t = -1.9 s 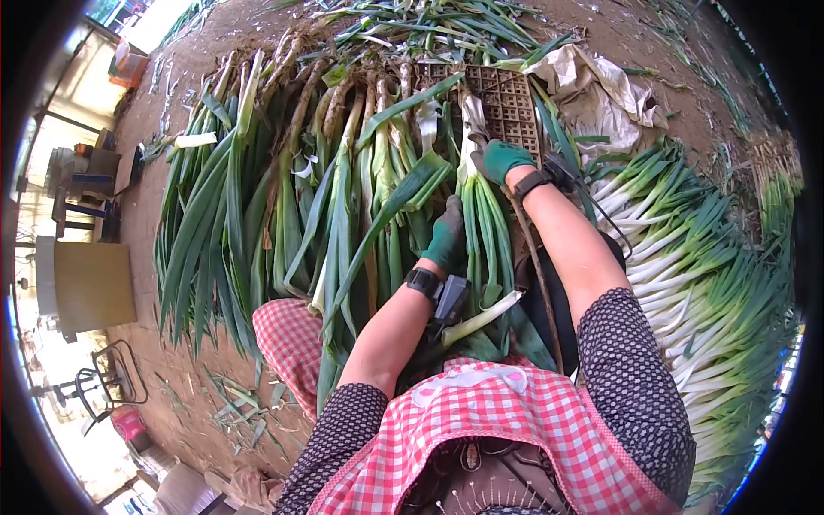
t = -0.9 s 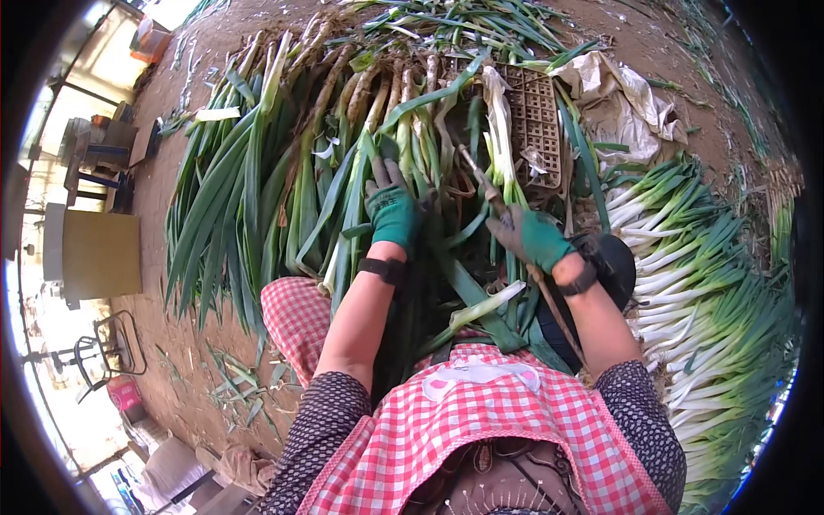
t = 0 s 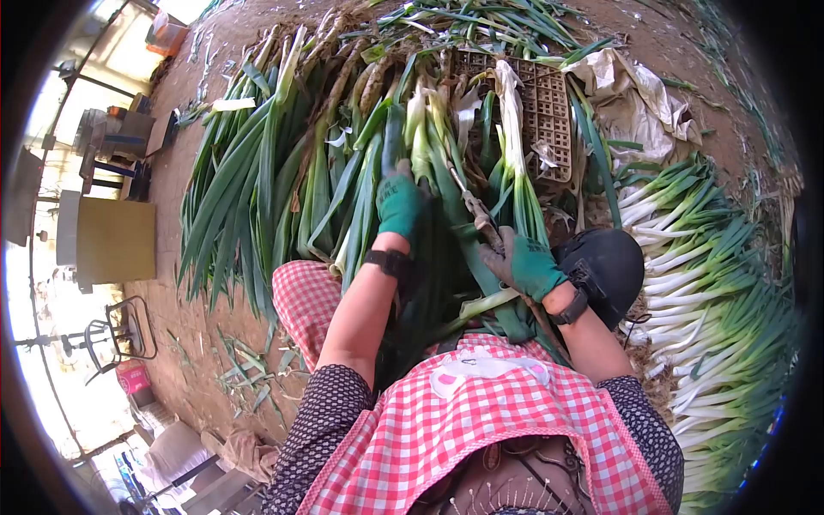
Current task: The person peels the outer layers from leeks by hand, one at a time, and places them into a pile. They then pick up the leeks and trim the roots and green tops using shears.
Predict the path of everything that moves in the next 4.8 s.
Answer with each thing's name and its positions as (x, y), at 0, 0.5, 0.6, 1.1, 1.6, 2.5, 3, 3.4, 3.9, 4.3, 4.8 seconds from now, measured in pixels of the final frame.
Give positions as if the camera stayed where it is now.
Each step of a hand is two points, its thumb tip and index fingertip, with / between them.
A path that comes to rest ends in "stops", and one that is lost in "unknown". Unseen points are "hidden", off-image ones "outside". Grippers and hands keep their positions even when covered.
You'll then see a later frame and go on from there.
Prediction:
air nozzle tool with hose: (483, 219) (491, 230) (486, 225) (455, 141) (464, 173) (489, 198) (490, 184) (473, 139) (462, 121) (454, 120) (520, 147)
leek: (420, 161) (441, 166) (445, 166) (440, 168) (431, 164) (505, 175) (505, 175) hidden hidden hidden hidden
leek: hidden hidden hidden hidden hidden (440, 143) (459, 160) (459, 163) (450, 162) (450, 161) (509, 180)
left hand: (428, 180)/(408, 165) (451, 173)/(451, 175) (452, 176)/(453, 178) (453, 176)/(454, 175) (435, 182)/(433, 165) (456, 175)/(436, 157) (476, 216)/(450, 185) (477, 220)/(453, 189) (463, 213)/(444, 194) (458, 214)/(447, 198) (512, 254)/(508, 211)
right hand: (485, 251)/(504, 242) (494, 267)/(513, 253) (489, 263)/(508, 254) (451, 157)/(472, 155) (458, 192)/(482, 190) (494, 229)/(510, 221) (495, 217)/(515, 207) (472, 160)/(490, 157) (457, 138)/(478, 135) (450, 132)/(468, 128) (521, 167)/(539, 160)

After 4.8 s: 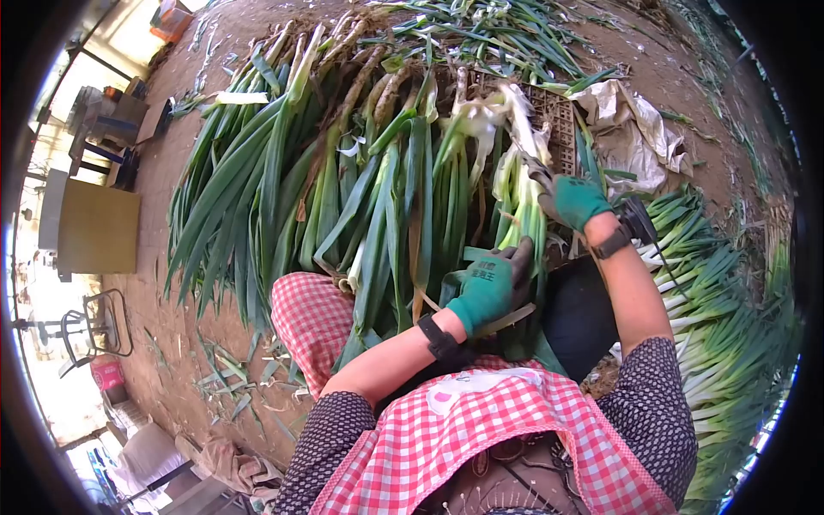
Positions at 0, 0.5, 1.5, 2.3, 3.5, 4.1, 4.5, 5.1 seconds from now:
air nozzle tool with hose: (539, 176) (506, 208) (496, 150) (528, 166) (515, 230) (507, 223) (491, 148) (496, 153)
leek: (529, 209) (520, 193) hidden hidden hidden hidden hidden hidden
leek: (447, 161) (452, 157) (485, 174) (503, 171) (507, 185) (507, 185) hidden hidden
leek: hidden hidden hidden (452, 176) (473, 180) (474, 186) (473, 190) (468, 186)
left hand: (527, 280)/(526, 238) (454, 204)/(439, 189) (494, 217)/(491, 211) (506, 230)/(510, 215) (477, 211)/(472, 219) (480, 218)/(457, 210) (472, 225)/(463, 215) (476, 211)/(474, 208)
right hand: (539, 196)/(555, 190) (508, 239)/(527, 232) (487, 159)/(504, 158) (516, 190)/(537, 188) (518, 269)/(532, 256) (509, 255)/(523, 247) (488, 168)/(505, 172) (493, 171)/(504, 172)

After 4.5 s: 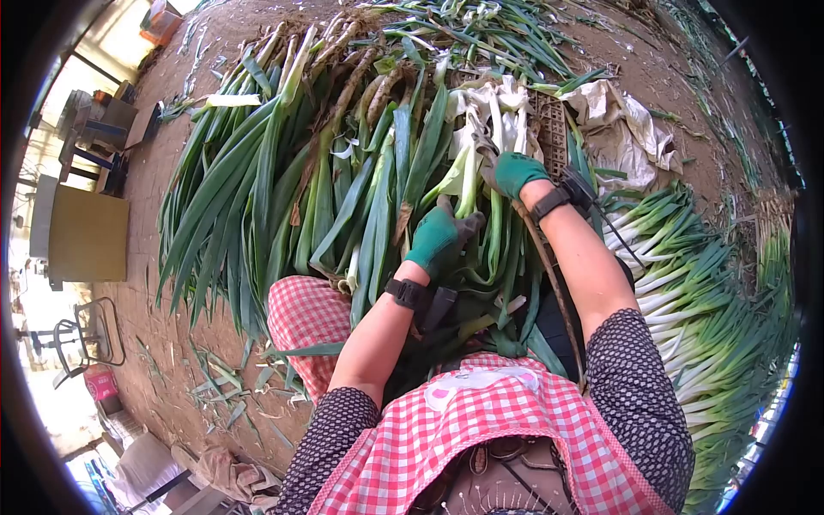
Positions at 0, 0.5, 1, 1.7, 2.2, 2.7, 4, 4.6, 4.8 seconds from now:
air nozzle tool with hose: (485, 149) (490, 154) (536, 205) (512, 214) (484, 200) (492, 187) (497, 173) (532, 199) (482, 165)
leek: (469, 191) (465, 187) (505, 203) (520, 187) (520, 187) hidden hidden hidden hidden
leek: (385, 165) (385, 165) (385, 165) (419, 160) (462, 130) (469, 151) (456, 160) (493, 172) (509, 162)
left hand: (467, 226)/(458, 216) (473, 212)/(470, 209) (495, 237)/(483, 226) (402, 183)/(388, 187) (436, 161)/(421, 162) (436, 184)/(430, 185) (433, 200)/(421, 198) (486, 224)/(492, 211) (524, 249)/(509, 250)
right hand: (483, 169)/(499, 172) (488, 172)/(499, 172) (526, 207)/(540, 212) (510, 250)/(526, 245) (483, 233)/(506, 234) (483, 211)/(502, 218) (495, 188)/(509, 193) (528, 222)/(546, 226) (494, 186)/(503, 183)

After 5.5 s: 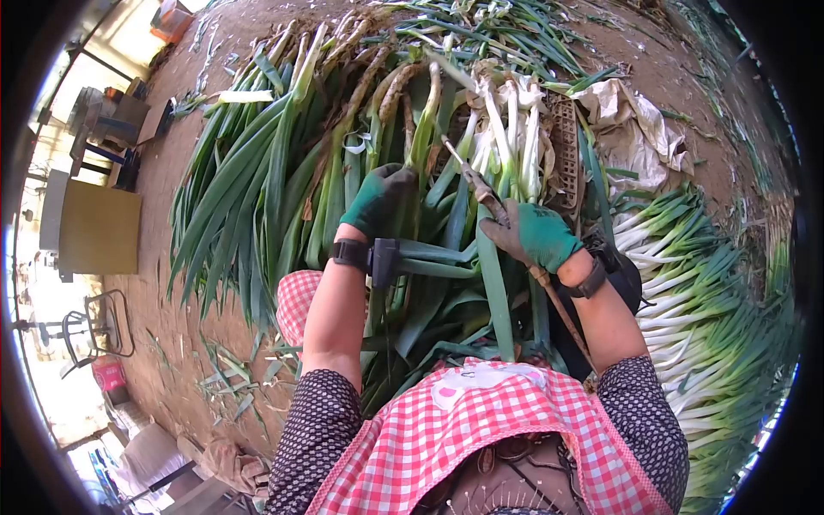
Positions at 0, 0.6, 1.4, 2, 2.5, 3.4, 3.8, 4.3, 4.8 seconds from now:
air nozzle tool with hose: (485, 194) (518, 203) (487, 170) (474, 128) (489, 172) (463, 221) (458, 230) (455, 238) (451, 241)
leek: (417, 157) (450, 177) (460, 180) (462, 182) (453, 179) stops
leek: hidden (412, 174) (412, 174) (412, 174) (408, 189) (416, 177) (411, 179) (417, 182) (412, 192)
left hand: (413, 180)/(415, 170) (446, 195)/(435, 207) (465, 200)/(430, 187) (463, 208)/(435, 196) (414, 200)/(400, 201) (424, 193)/(423, 193) (416, 189)/(416, 198) (409, 192)/(415, 195) (405, 190)/(409, 200)
right hand: (486, 226)/(506, 222) (518, 233)/(539, 231) (495, 192)/(505, 194) (474, 146)/(487, 143) (502, 196)/(514, 194) (471, 252)/(495, 248) (470, 270)/(485, 261) (469, 271)/(489, 263) (460, 271)/(484, 265)

